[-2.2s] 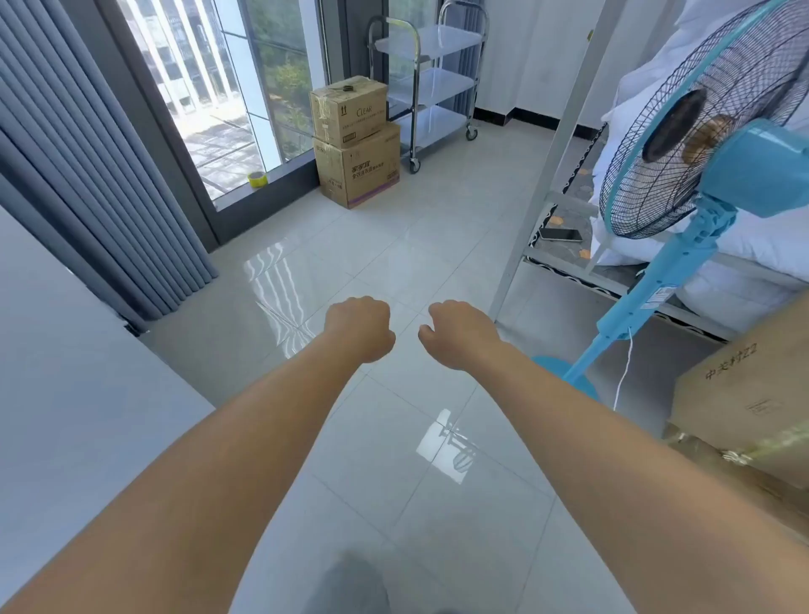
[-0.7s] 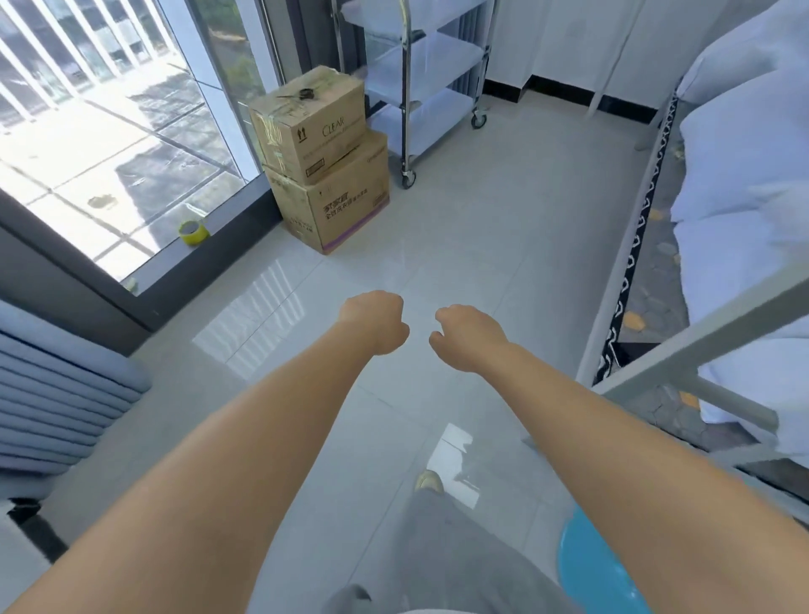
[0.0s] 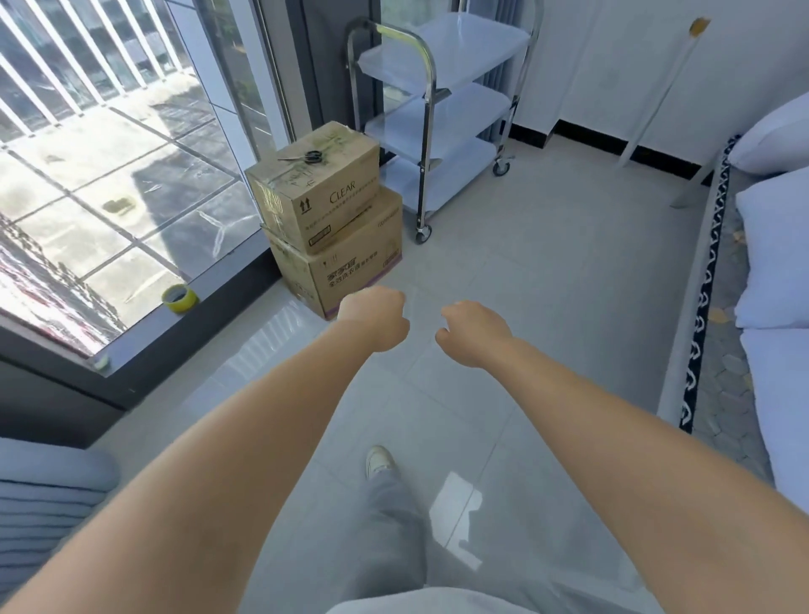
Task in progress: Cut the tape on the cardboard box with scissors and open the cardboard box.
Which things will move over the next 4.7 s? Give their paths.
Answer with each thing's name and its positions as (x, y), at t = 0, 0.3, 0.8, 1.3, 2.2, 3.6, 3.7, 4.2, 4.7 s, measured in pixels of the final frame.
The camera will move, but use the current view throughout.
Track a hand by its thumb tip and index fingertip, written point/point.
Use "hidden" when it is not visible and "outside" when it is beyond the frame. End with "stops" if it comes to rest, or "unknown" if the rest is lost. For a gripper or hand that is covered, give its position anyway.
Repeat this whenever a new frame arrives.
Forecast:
black-handled scissors: (307, 158) (307, 158) (307, 158) (307, 158) (307, 158) (296, 154) (296, 154) (286, 162) (258, 177)
left hand: (397, 311)/(393, 305) (352, 227)/(347, 232) (338, 180)/(335, 184) (339, 126)/(338, 130) (292, 136)/(290, 141) (295, 154)/(302, 153) (295, 153)/(301, 153) (269, 159)/(276, 155) (261, 175)/(269, 175)
right hand: (448, 325)/(455, 331) (401, 231)/(407, 228) (388, 184)/(394, 181) (381, 119)/(381, 125) (311, 123)/(314, 129) (306, 152)/(295, 152) (307, 153)/(297, 153) (306, 156)/(296, 159) (279, 169)/(278, 172)

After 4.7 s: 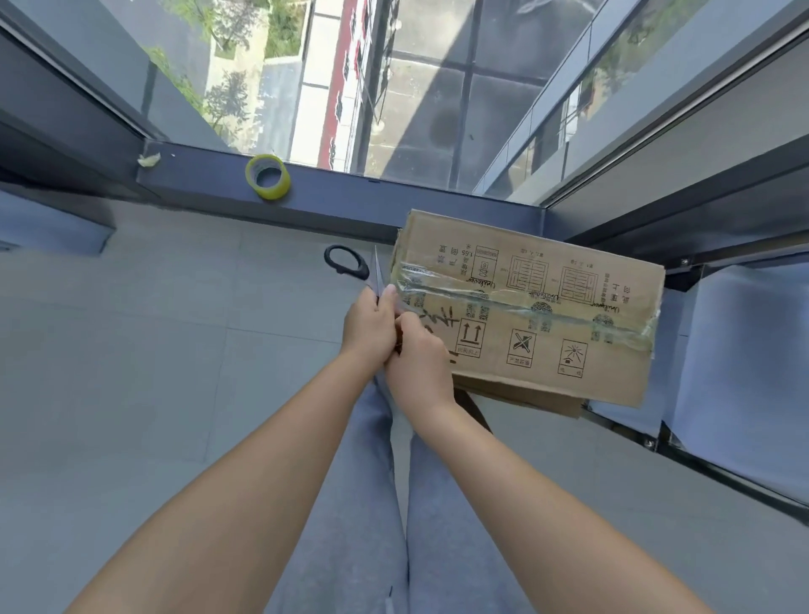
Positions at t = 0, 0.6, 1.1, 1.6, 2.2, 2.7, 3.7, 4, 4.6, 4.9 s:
black-handled scissors: (375, 285) (377, 264) (384, 260) (388, 276) (389, 344) (383, 277) (383, 272) (384, 284) (376, 302) (377, 286)
left hand: (388, 284)/(387, 310) (388, 271)/(381, 276) (384, 257)/(384, 281) (384, 271)/(376, 290) (384, 345)/(378, 365) (377, 275)/(374, 294) (377, 271)/(372, 289) (377, 283)/(367, 298) (369, 305)/(357, 319) (369, 286)/(361, 304)
right hand: (398, 338)/(394, 333) (416, 293)/(423, 254) (417, 293)/(426, 248) (417, 296)/(426, 248) (434, 301)/(426, 245) (409, 292)/(428, 248) (412, 296)/(427, 245) (411, 295)/(428, 246) (413, 296)/(427, 246) (418, 312)/(425, 296)

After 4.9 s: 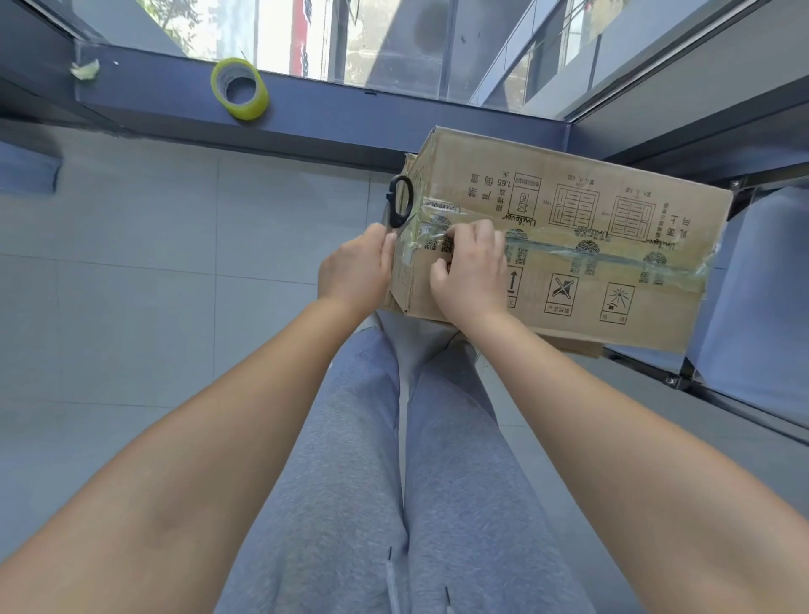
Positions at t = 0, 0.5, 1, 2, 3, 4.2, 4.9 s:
black-handled scissors: (396, 228) (401, 222) (394, 243) (388, 251) (390, 208) (376, 137) (410, 227)
left hand: (388, 229)/(378, 252) (393, 221)/(376, 235) (385, 242)/(371, 257) (347, 258)/(351, 245) (376, 169)/(391, 185) (370, 123)/(388, 148) (391, 192)/(393, 213)
right hand: (447, 258)/(453, 238) (439, 260)/(453, 227) (417, 292)/(460, 223) (388, 296)/(393, 308) (467, 241)/(464, 258) (440, 233)/(452, 182) (422, 281)/(434, 273)

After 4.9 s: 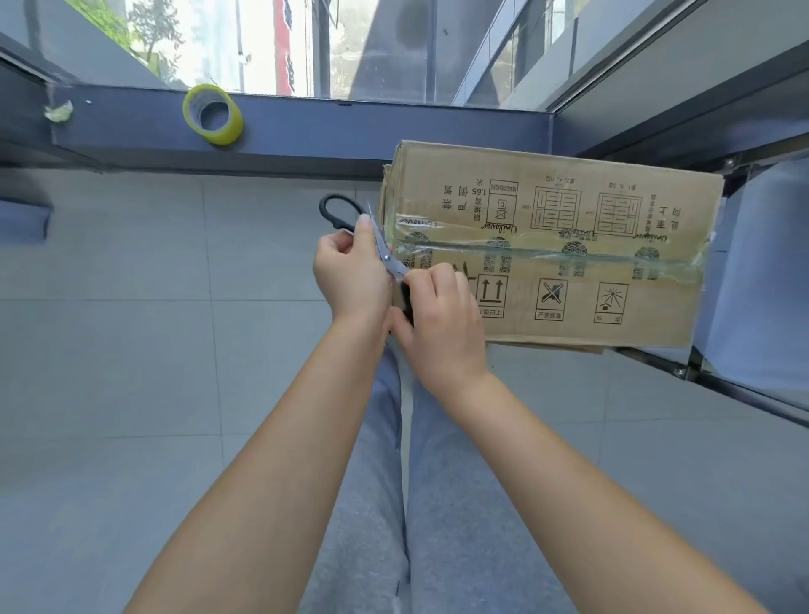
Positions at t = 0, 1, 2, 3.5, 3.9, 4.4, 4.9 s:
black-handled scissors: (383, 251) (438, 248) (673, 266) (756, 258) (743, 291) (735, 351) (746, 292)
left hand: (360, 216)/(364, 238) (476, 289)/(401, 267) (616, 303)/(593, 240) (685, 273)/(700, 218) (685, 275)/(697, 218) (683, 277)/(702, 217) (687, 287)/(654, 255)
right hand: (401, 305)/(413, 296) (501, 259)/(471, 235) (754, 285)/(708, 254) (763, 278)/(755, 302) (744, 316)/(756, 333) (738, 377)/(750, 395) (751, 311)/(744, 334)

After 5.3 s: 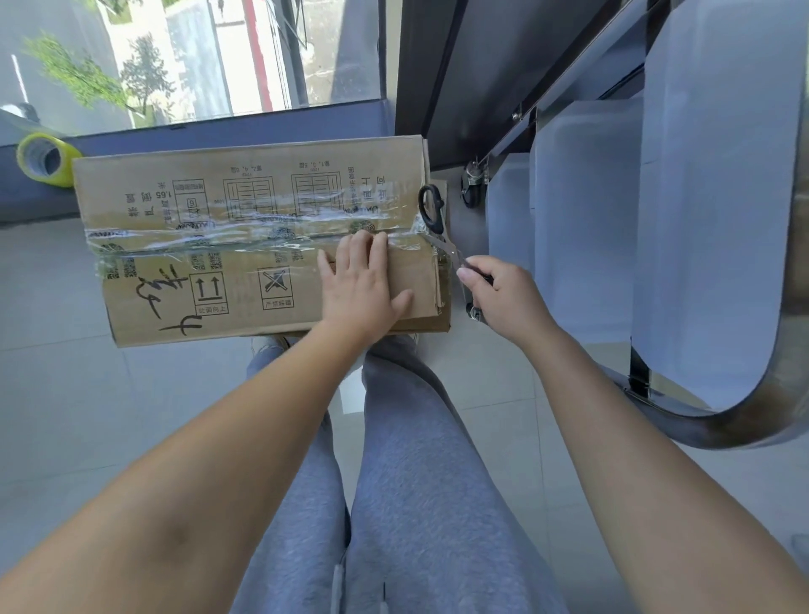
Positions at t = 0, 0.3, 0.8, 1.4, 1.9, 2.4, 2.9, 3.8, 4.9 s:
black-handled scissors: (447, 247) (460, 247) (455, 243) (491, 269) (412, 235) (229, 241) (155, 243) (222, 209) outside
cardboard box printed CLEAR: (260, 238) (261, 242) (260, 235) (264, 237) (267, 239) (253, 235) (225, 245) stops
left hand: (412, 283)/(380, 226) (422, 290)/(380, 233) (424, 268)/(380, 221) (400, 251)/(387, 226) (257, 267)/(212, 255) (202, 294)/(161, 252) (149, 317)/(117, 272) (41, 144)/(115, 218) outside
right hand: (462, 266)/(462, 281) (472, 265)/(469, 284) (470, 263)/(466, 280) (490, 291)/(490, 323) (416, 259)/(417, 291) (215, 269)/(207, 291) (128, 270)/(138, 291) (206, 262)/(239, 260) outside

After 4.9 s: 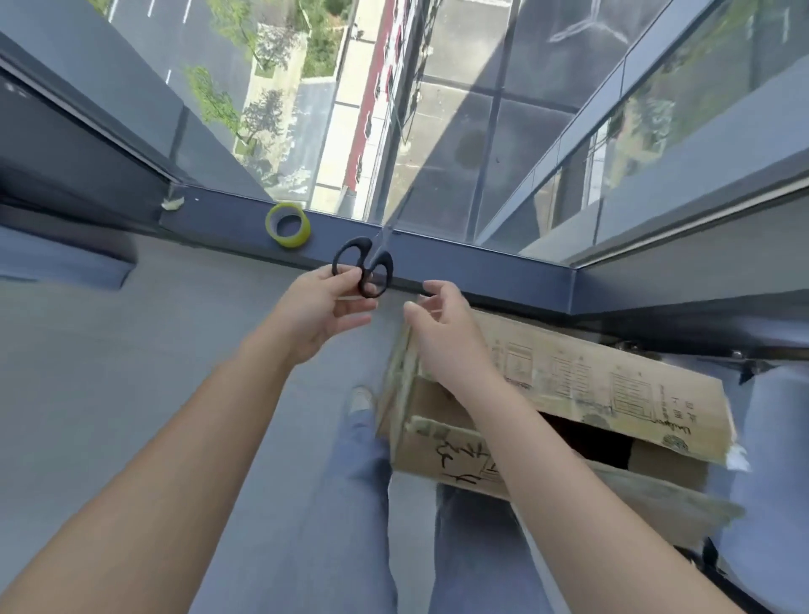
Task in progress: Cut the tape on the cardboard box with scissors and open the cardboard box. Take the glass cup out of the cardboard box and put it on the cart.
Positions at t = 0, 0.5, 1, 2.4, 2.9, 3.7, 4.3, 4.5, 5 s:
black-handled scissors: (370, 260) (330, 257) (345, 245) (364, 264) stops
cardboard box printed CLEAR: (562, 424) (562, 424) (562, 424) (538, 426) (535, 410) (558, 409) (539, 398) (537, 396) (544, 409)
left hand: (359, 272)/(365, 278) (328, 266)/(332, 267) (342, 255)/(340, 254) (521, 510)/(475, 500) (494, 476)/(487, 479) (502, 474)/(470, 415) (444, 427)/(402, 366) (448, 426)/(403, 369) (510, 382)/(496, 314)
right hand: (408, 296)/(417, 279) (351, 263)/(360, 262) (363, 275)/(367, 270) (554, 547)/(576, 532) (562, 497)/(555, 497) (609, 519)/(644, 473) (641, 509)/(691, 471) (638, 512)/(689, 465) (610, 430)/(645, 379)

